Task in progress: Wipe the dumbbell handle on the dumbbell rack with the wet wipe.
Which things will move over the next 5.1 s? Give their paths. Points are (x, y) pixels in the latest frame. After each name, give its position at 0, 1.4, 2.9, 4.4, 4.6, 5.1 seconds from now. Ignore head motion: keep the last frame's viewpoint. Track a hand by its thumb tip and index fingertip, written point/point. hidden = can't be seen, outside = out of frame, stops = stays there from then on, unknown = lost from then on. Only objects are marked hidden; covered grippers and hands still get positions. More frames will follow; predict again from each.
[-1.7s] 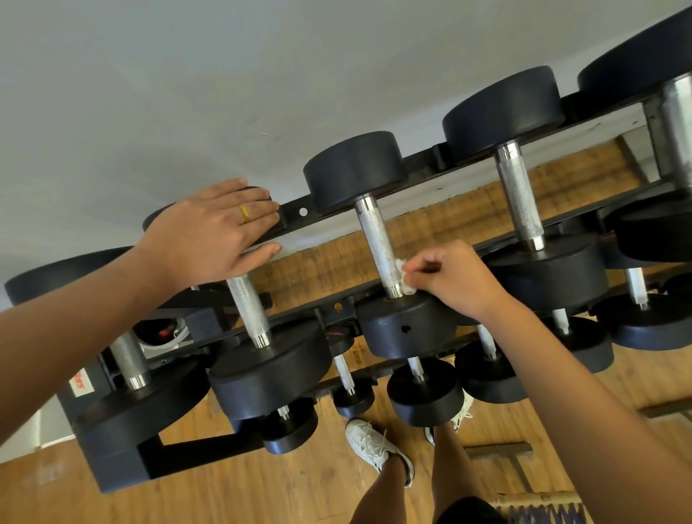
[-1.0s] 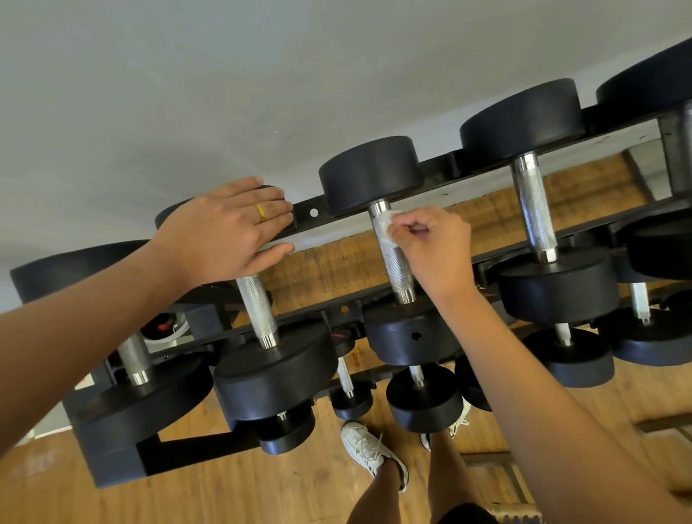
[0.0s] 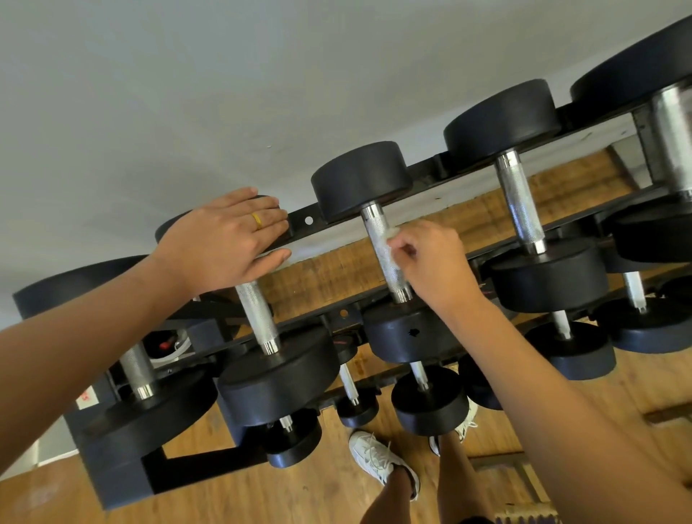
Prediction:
white wet wipe: (393, 237) (399, 283) (372, 227) (368, 253) (371, 262) (360, 245)
right hand: (398, 252)/(390, 254) (408, 279)/(402, 284) (380, 240)/(375, 235) (421, 242)/(371, 255) (421, 256)/(376, 267) (400, 232)/(356, 235)

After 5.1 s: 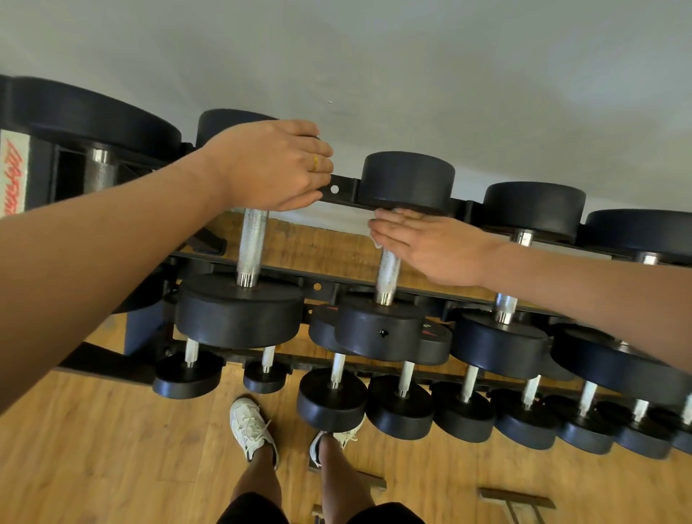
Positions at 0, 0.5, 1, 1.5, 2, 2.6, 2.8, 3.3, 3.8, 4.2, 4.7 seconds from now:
white wet wipe: (375, 237) (369, 275) (368, 282) (389, 223) (438, 240) (558, 262) (549, 259) (537, 251) (533, 255) (532, 244) (532, 245)
left hand: (322, 191)/(317, 172) (323, 187)/(319, 170) (324, 186)/(326, 165) (321, 188)/(324, 170) (340, 185)/(339, 171) (467, 213)/(448, 194) (460, 212)/(445, 192) (464, 221)/(443, 194) (461, 223)/(442, 192) (459, 218)/(443, 190) (459, 216)/(445, 190)
right hand: (415, 246)/(376, 227) (412, 285)/(375, 280) (405, 303)/(373, 292) (442, 265)/(394, 230) (447, 237)/(442, 220) (547, 269)/(557, 247) (537, 268)/(549, 243) (536, 257)/(548, 245) (531, 263)/(536, 243) (529, 254)/(539, 238) (525, 253)/(534, 238)

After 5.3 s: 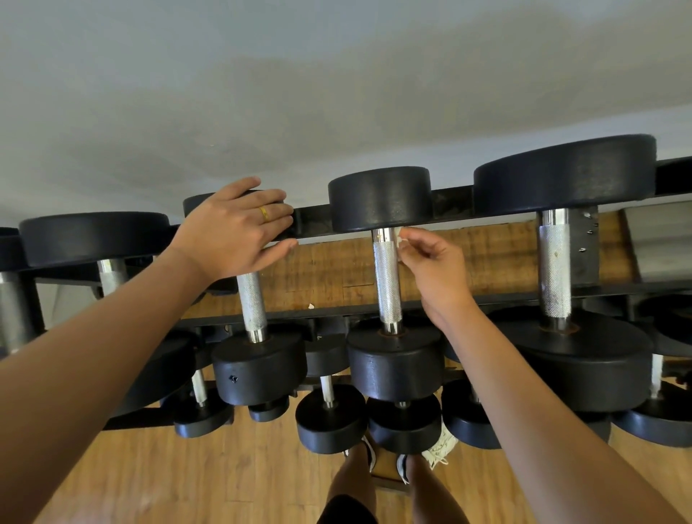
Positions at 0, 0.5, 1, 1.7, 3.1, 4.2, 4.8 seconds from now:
white wet wipe: (399, 240) (403, 244) (401, 238) (406, 315) (399, 274) (394, 271) (392, 323)
right hand: (398, 250)/(394, 233) (398, 260)/(398, 237) (399, 251)/(397, 233) (406, 316)/(404, 303) (398, 279)/(391, 267) (394, 278)/(392, 263) (394, 326)/(394, 315)

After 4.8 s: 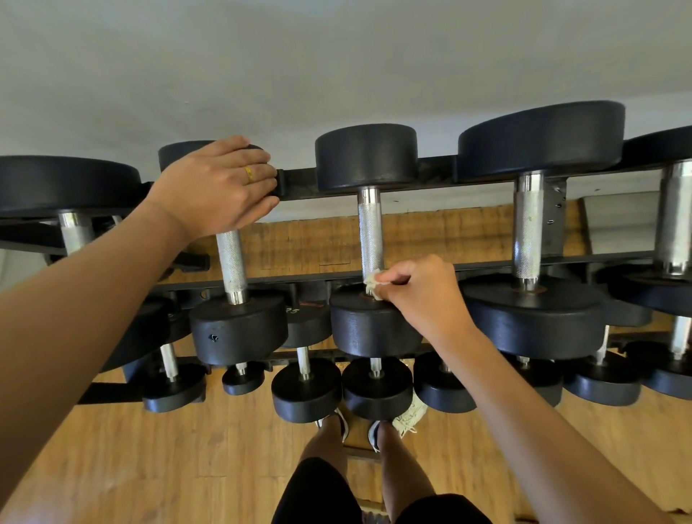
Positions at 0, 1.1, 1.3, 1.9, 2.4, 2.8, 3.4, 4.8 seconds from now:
white wet wipe: (374, 284) (362, 208) (364, 246) (360, 246) (354, 218) (356, 215) (347, 212) (349, 230)
right hand: (376, 287)/(376, 277) (368, 217)/(365, 207) (373, 252)/(368, 245) (374, 254)/(366, 242) (400, 236)/(361, 219) (416, 223)/(365, 213) (410, 233)/(353, 211) (407, 272)/(350, 242)

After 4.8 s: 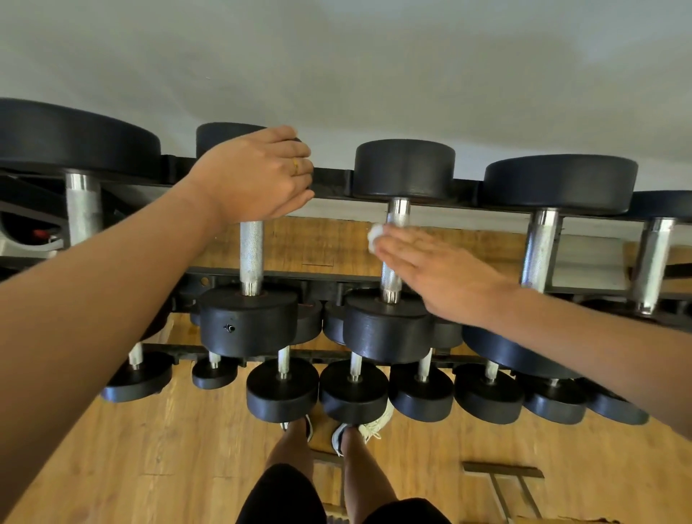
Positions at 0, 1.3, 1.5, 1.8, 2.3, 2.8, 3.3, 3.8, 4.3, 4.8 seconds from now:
white wet wipe: (375, 237) (453, 257) (517, 260) (613, 264) (573, 230) (557, 225) (562, 223) (556, 224) (553, 223) (557, 230)
left hand: (315, 189)/(299, 171) (357, 195)/(343, 193) (463, 206)/(452, 198) (478, 189)/(468, 163) (463, 201)/(454, 175) (464, 192)/(449, 173) (465, 193)/(447, 173) (454, 205)/(447, 178) stops
right hand: (425, 284)/(376, 249) (462, 267)/(465, 244) (526, 268)/(536, 244) (616, 271)/(633, 250) (562, 246)/(572, 220) (555, 233)/(558, 218) (554, 228)/(565, 216) (555, 227)/(559, 216) (549, 227)/(551, 217) (554, 236)/(556, 222)

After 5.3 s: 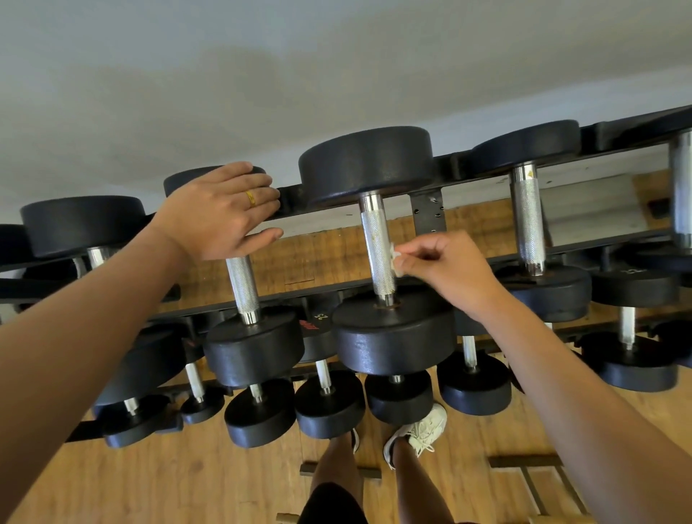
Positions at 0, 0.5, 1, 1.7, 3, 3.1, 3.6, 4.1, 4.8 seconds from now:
white wet wipe: (395, 257) (402, 229) (383, 205) (396, 288) (388, 247) (383, 231) (385, 293) (377, 206) (374, 224)
right hand: (395, 262)/(390, 251) (407, 237)/(405, 224) (384, 212)/(385, 198) (394, 290)/(394, 281) (388, 255)/(386, 246) (385, 237)/(383, 229) (387, 300)/(384, 288) (375, 211)/(378, 194) (378, 228)/(375, 223)

